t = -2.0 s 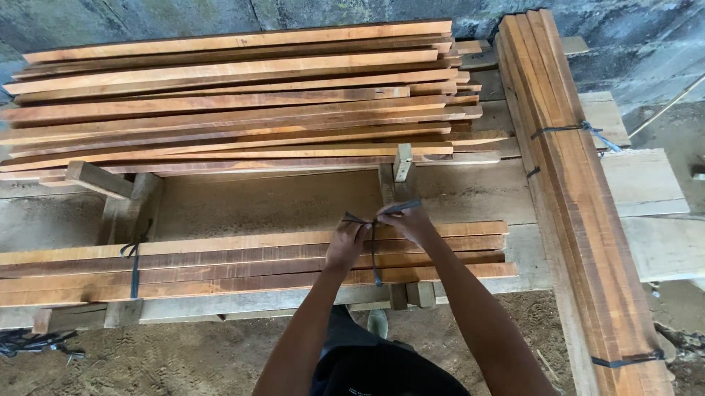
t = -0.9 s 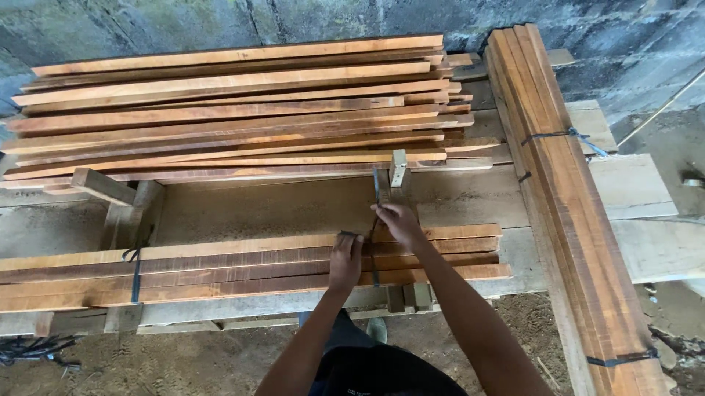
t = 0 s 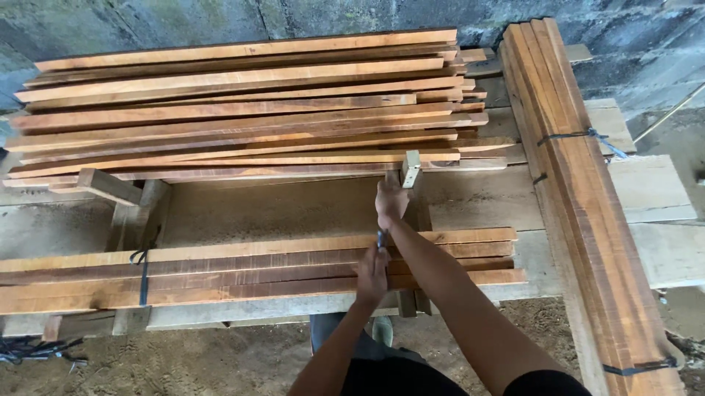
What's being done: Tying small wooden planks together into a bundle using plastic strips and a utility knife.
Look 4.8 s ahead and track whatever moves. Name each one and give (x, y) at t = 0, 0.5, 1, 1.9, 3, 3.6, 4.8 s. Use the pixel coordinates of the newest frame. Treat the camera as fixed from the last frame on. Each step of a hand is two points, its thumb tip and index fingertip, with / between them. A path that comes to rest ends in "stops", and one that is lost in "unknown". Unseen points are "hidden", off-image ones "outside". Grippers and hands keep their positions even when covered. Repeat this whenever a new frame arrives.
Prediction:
black plastic strip: (381, 239) (391, 250) (389, 255) (377, 248) (377, 246) (370, 247) (366, 241)
left hand: (381, 250)/(390, 253) (393, 260)/(393, 250) (390, 258)/(392, 245) (375, 250)/(384, 250) (375, 254)/(383, 253) (366, 246)/(378, 261) (367, 246)/(379, 247)
right hand: (374, 179)/(381, 190) (357, 192)/(365, 206) (356, 198)/(364, 210) (352, 196)/(362, 211) (354, 191)/(362, 206) (352, 200)/(363, 212) (351, 199)/(363, 211)

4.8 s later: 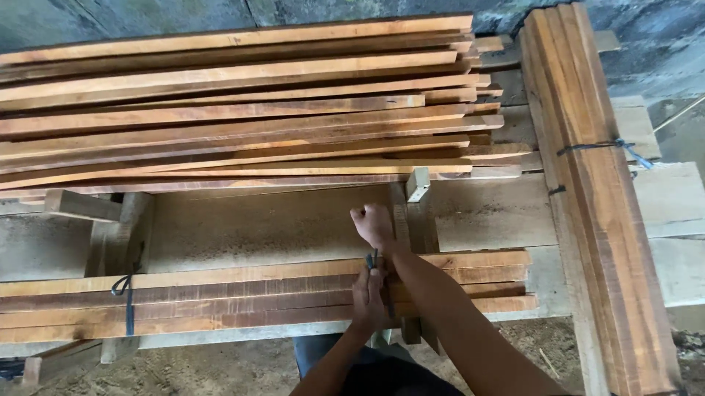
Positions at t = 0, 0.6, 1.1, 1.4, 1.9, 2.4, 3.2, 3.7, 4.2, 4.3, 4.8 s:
black plastic strip: (372, 262) (379, 263) (379, 266) (370, 269) (376, 267) (381, 252) (396, 279) (396, 285) (395, 282) (394, 282) (402, 284)
left hand: (374, 273)/(387, 272) (379, 274)/(387, 287) (380, 278)/(389, 288) (371, 276)/(385, 289) (379, 272)/(387, 277) (380, 258)/(390, 274) (374, 226)/(376, 240) (388, 250)/(382, 265) (390, 252)/(386, 260) (395, 255)/(388, 261) (398, 267)/(395, 261)
right hand: (356, 212)/(368, 224) (355, 209)/(367, 224) (362, 207)/(369, 222) (357, 210)/(366, 226) (358, 212)/(368, 223) (367, 197)/(376, 212) (403, 287)/(399, 282) (395, 295)/(399, 288) (416, 269)/(407, 270) (417, 259)/(406, 263) (381, 241)/(383, 229)

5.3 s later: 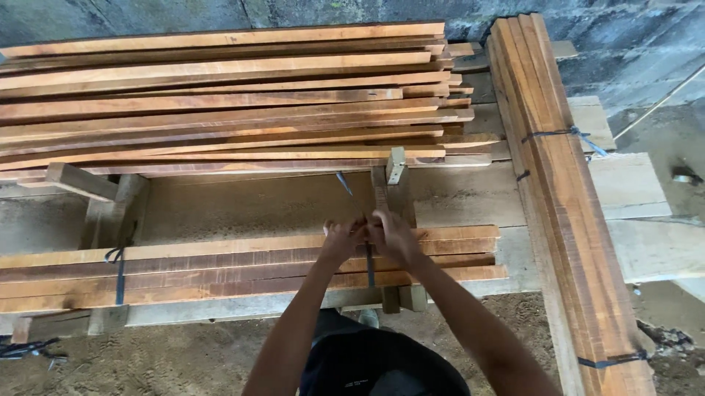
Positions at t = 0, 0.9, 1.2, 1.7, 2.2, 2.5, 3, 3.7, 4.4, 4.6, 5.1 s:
bundle of wooden planks: (224, 270) (224, 270) (224, 270) (224, 270) (224, 270) (224, 270) (224, 270) (224, 270) (224, 270) (224, 270) (238, 260)
black plastic strip: (369, 251) (368, 247) (370, 249) (367, 241) (367, 240) (367, 237) (368, 235) (364, 240) (371, 254) (364, 261) (364, 261)
left hand: (371, 227)/(362, 228) (368, 232)/(346, 221) (364, 230)/(345, 228) (361, 231)/(349, 226) (370, 231)/(364, 228) (366, 230)/(361, 231) (370, 242)/(362, 243) (361, 241)/(361, 248) (341, 235)/(344, 231) (306, 230)/(301, 225) (301, 230)/(292, 231)
right hand: (368, 225)/(373, 214) (369, 231)/(367, 224) (366, 229)/(364, 226) (368, 227)/(366, 230) (369, 223)/(369, 229) (373, 227)/(371, 225) (370, 217)/(372, 217) (352, 204)/(360, 205) (351, 198)/(356, 202) (336, 212)/(350, 222) (334, 221)/(348, 235)

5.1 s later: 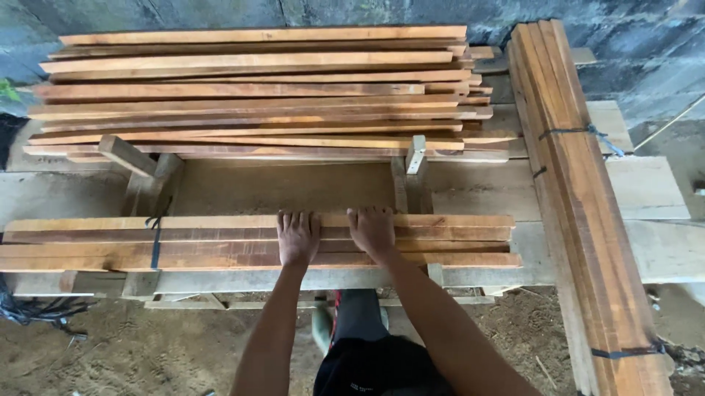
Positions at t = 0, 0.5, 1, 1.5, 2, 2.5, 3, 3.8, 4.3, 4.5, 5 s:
bundle of wooden planks: (256, 242) (256, 244) (251, 241) (251, 241) (251, 241) (251, 241) (251, 241) (252, 236) (260, 234) (260, 234) (265, 205)
black plastic strip: (378, 244) (378, 244) (378, 244) (378, 244) (378, 244) (378, 244) (378, 244) (381, 237) (387, 237) (391, 236) (400, 198)
left hand: (318, 216)/(309, 217) (321, 225)/(311, 216) (289, 249)/(289, 224) (218, 241)/(210, 214) (254, 258)/(255, 226) (209, 256)/(192, 219) (209, 257)/(192, 220) (207, 268)/(194, 221) (197, 259)/(200, 220) (195, 252)/(206, 213) (184, 211)/(185, 188)
right hand: (351, 208)/(362, 223) (351, 211)/(359, 226) (347, 226)/(360, 203) (313, 231)/(335, 212) (261, 250)/(265, 223) (320, 245)/(345, 213) (320, 248)/(344, 214) (338, 271)/(341, 217) (353, 262)/(343, 216) (354, 258)/(344, 212) (369, 213)/(371, 184)

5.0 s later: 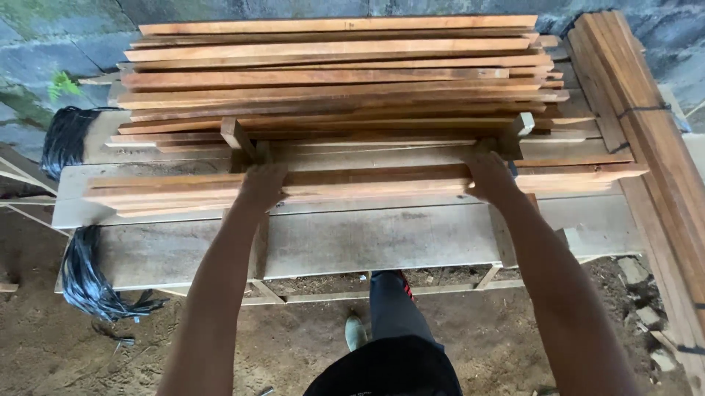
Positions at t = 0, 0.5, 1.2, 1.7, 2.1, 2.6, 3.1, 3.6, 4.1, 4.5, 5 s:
left hand: (284, 196)/(284, 173) (279, 198)/(275, 171) (343, 194)/(334, 173) (333, 197)/(339, 168) (343, 193)/(337, 174) (349, 193)/(330, 177) (348, 195)/(330, 176) (347, 193)/(330, 173) (348, 191)/(328, 171) (345, 192)/(329, 172) (356, 196)/(344, 176)
right hand: (465, 190)/(466, 162) (454, 190)/(460, 161) (394, 193)/(402, 172) (407, 194)/(400, 167) (401, 192)/(405, 169) (400, 188)/(416, 172) stops

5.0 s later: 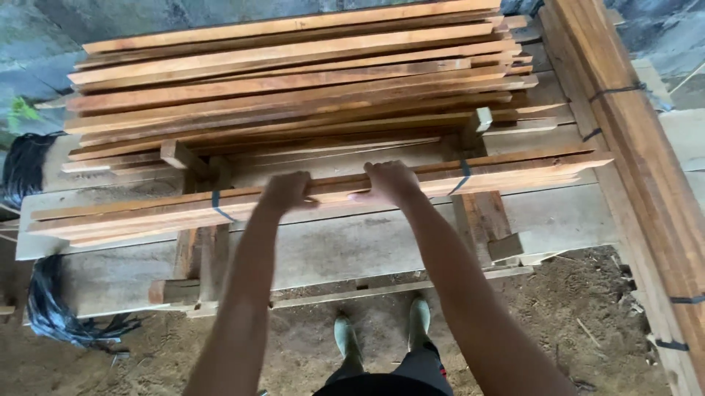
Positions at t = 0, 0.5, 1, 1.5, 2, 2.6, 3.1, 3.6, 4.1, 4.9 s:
left hand: (317, 207)/(305, 187) (365, 200)/(349, 179) (369, 200)/(352, 180) (422, 197)/(413, 168) (425, 195)/(420, 168) stops
right hand: (355, 199)/(371, 176) (412, 193)/(400, 163) (518, 182)/(518, 154) (520, 180)/(516, 156) (522, 179)/(518, 153) (518, 180)/(512, 150) (486, 185)/(479, 156) (486, 184)/(481, 155) (488, 185)/(485, 155) (479, 186)/(483, 158)

